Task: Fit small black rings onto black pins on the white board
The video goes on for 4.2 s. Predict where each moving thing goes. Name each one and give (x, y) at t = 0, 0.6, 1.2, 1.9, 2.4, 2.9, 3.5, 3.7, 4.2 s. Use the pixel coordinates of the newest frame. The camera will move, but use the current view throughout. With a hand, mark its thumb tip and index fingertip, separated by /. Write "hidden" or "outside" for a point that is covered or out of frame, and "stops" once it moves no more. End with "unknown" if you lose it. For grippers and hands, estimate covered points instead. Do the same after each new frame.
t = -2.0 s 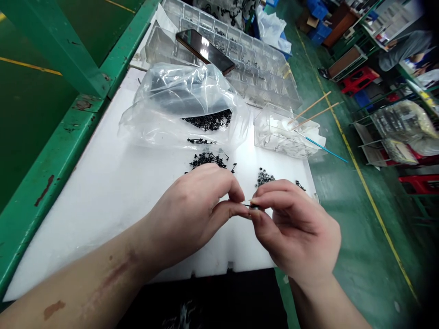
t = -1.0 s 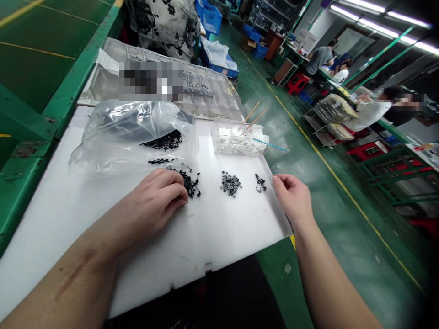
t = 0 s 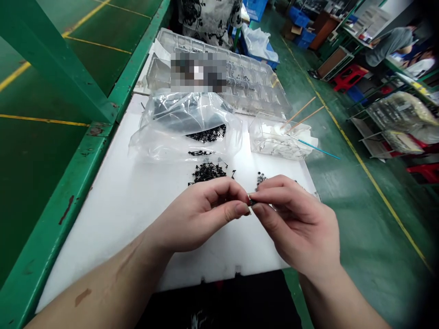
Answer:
thin blue-handled brush: (313, 147) (313, 147) (313, 147) (355, 160) (305, 193) (301, 193) stops
small black pin: (250, 202) (252, 198) (244, 190) stops
left hand: (252, 206)/(247, 208) (249, 202)/(250, 207) (247, 192)/(241, 197) (242, 190)/(240, 196) stops
right hand: (250, 207)/(246, 201) (250, 205)/(254, 202) (344, 154)/(337, 164) (414, 171)/(392, 173) (370, 197)/(353, 200) (353, 193)/(343, 199) stops

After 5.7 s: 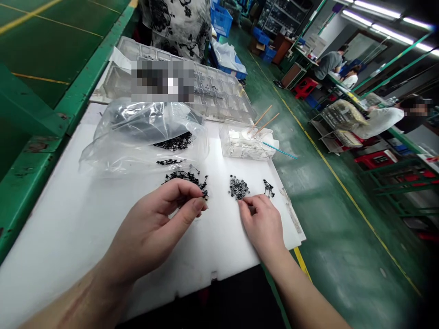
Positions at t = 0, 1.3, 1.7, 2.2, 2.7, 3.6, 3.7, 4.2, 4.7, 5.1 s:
small black pin: (204, 197) (218, 207) (215, 209) (212, 211) (205, 212) (208, 206) (211, 209) (213, 220) (217, 215) (211, 204)
small black ring: hidden (221, 206) (219, 211) (222, 217) (208, 214) hidden hidden hidden hidden hidden
left hand: (203, 198)/(202, 200) (210, 209)/(218, 214) (210, 207)/(214, 213) (213, 210)/(211, 214) (206, 201)/(207, 202) (211, 208)/(212, 196) (212, 211)/(210, 194) (216, 223)/(212, 203) (213, 216)/(212, 224) (207, 206)/(206, 216)
right hand: (241, 201)/(240, 203) (219, 213)/(220, 202) (215, 220)/(214, 211) (219, 222)/(220, 216) (239, 214)/(238, 200) (209, 216)/(216, 221) (210, 219)/(214, 212) (216, 223)/(210, 220) (220, 223)/(213, 210) (298, 152)/(296, 164)

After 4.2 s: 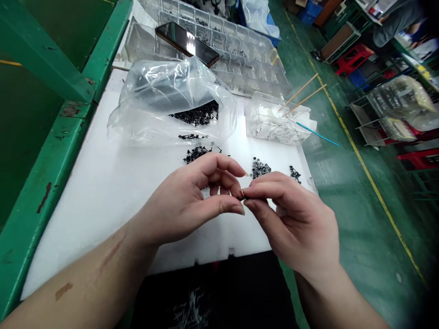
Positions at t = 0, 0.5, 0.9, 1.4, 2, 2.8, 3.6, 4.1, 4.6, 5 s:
thin blue-handled brush: (312, 133) (312, 133) (312, 133) (321, 125) (333, 120) (360, 132) (317, 167) (320, 168) (337, 165) (327, 127)
small black pin: (244, 198) (248, 193) (242, 182) (242, 179) (238, 177) (234, 169) (236, 166) (237, 168) (238, 167) (233, 170)
left hand: (245, 202)/(243, 180) (242, 195)/(241, 203) (237, 182)/(235, 194) (234, 185)/(234, 191) (227, 177)/(231, 189) (223, 174)/(228, 180) (227, 173)/(231, 175) (227, 173)/(232, 175) (227, 174)/(230, 178) (220, 174)/(227, 177)
right hand: (245, 202)/(241, 198) (249, 203)/(246, 188) (350, 133)/(341, 149) (350, 123)/(338, 136) (363, 117)/(356, 125) (430, 129)/(404, 137) (377, 166)/(366, 161) (386, 167)/(376, 161) (418, 165)/(405, 159) (354, 125)/(349, 136)

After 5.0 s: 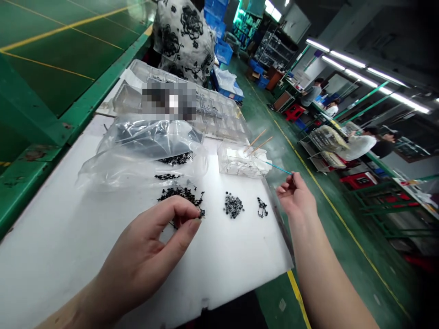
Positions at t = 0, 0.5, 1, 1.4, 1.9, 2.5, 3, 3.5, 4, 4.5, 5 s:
thin blue-handled brush: (278, 167) (268, 169) stops
small black pin: (202, 214) (200, 214) (200, 215) (206, 218) (215, 226) (213, 229) (215, 236) (247, 230) hidden hidden hidden
small black pin: hidden hidden hidden hidden hidden hidden hidden hidden hidden (190, 209) (206, 226)
small black ring: hidden hidden hidden (243, 209) (228, 230) (215, 228) (218, 236) hidden hidden hidden hidden
left hand: (190, 219)/(196, 222) (190, 220)/(194, 222) (192, 218)/(195, 218) (195, 223)/(201, 226) (204, 232)/(209, 236) (205, 232)/(213, 236) (208, 235)/(216, 242) (185, 213)/(186, 212) (184, 220)/(186, 221) (184, 206)/(185, 208) (206, 238)/(210, 207)
right hand: (294, 167)/(293, 174) (286, 170)/(282, 178) (244, 216)/(242, 213) (245, 212)/(243, 216) (222, 235)/(227, 231) (210, 235)/(218, 223) (211, 244)/(215, 239) (254, 226)/(254, 232) (275, 206)/(273, 205) (221, 244)/(219, 236) (199, 236)/(199, 242)

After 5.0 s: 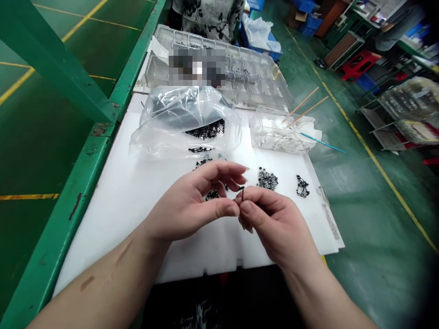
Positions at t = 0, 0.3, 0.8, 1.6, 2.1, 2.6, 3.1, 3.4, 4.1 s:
thin blue-handled brush: (317, 141) (317, 141) (317, 141) (318, 140) (327, 131) (354, 124) (333, 192) (321, 193) (319, 192)
small black pin: (243, 195) (246, 200) (245, 193) (240, 186) (242, 189) (241, 187) (242, 185) (244, 187) (246, 188)
left hand: (245, 206)/(248, 175) (245, 199)/(251, 204) (247, 199)/(247, 207) (235, 188)/(241, 197) (236, 194)/(240, 201) stops
right hand: (236, 203)/(236, 209) (239, 208)/(237, 213) (235, 211)/(239, 214) (342, 141)/(341, 157) (354, 127)/(349, 139) (391, 124)/(385, 133) (390, 196)/(381, 195) (382, 195)/(372, 194) (385, 194)/(369, 192)

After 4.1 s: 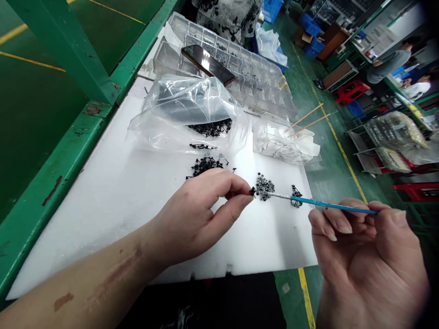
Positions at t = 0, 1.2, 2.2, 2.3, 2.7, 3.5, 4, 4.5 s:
thin blue-handled brush: (322, 204) (329, 153) (317, 153) stops
small black pin: (252, 192) (247, 192) (246, 189) (244, 190) (243, 188) (254, 193) (255, 197) (255, 201)
small black ring: hidden hidden hidden hidden hidden (269, 198) (261, 197) (259, 204)
left hand: (242, 195)/(245, 203) (242, 196)/(244, 206) (241, 190)/(245, 197) (241, 191)/(245, 198) (238, 191)/(243, 197) (244, 195)/(250, 199) (247, 196)/(253, 201) (250, 201)/(256, 208)
right hand: (386, 213)/(369, 210) (359, 153)/(353, 167) (350, 171)/(345, 181) (321, 186)/(323, 190) (275, 192)/(267, 190) (261, 209)/(274, 201) (253, 209)/(266, 202) (248, 211)/(256, 201)

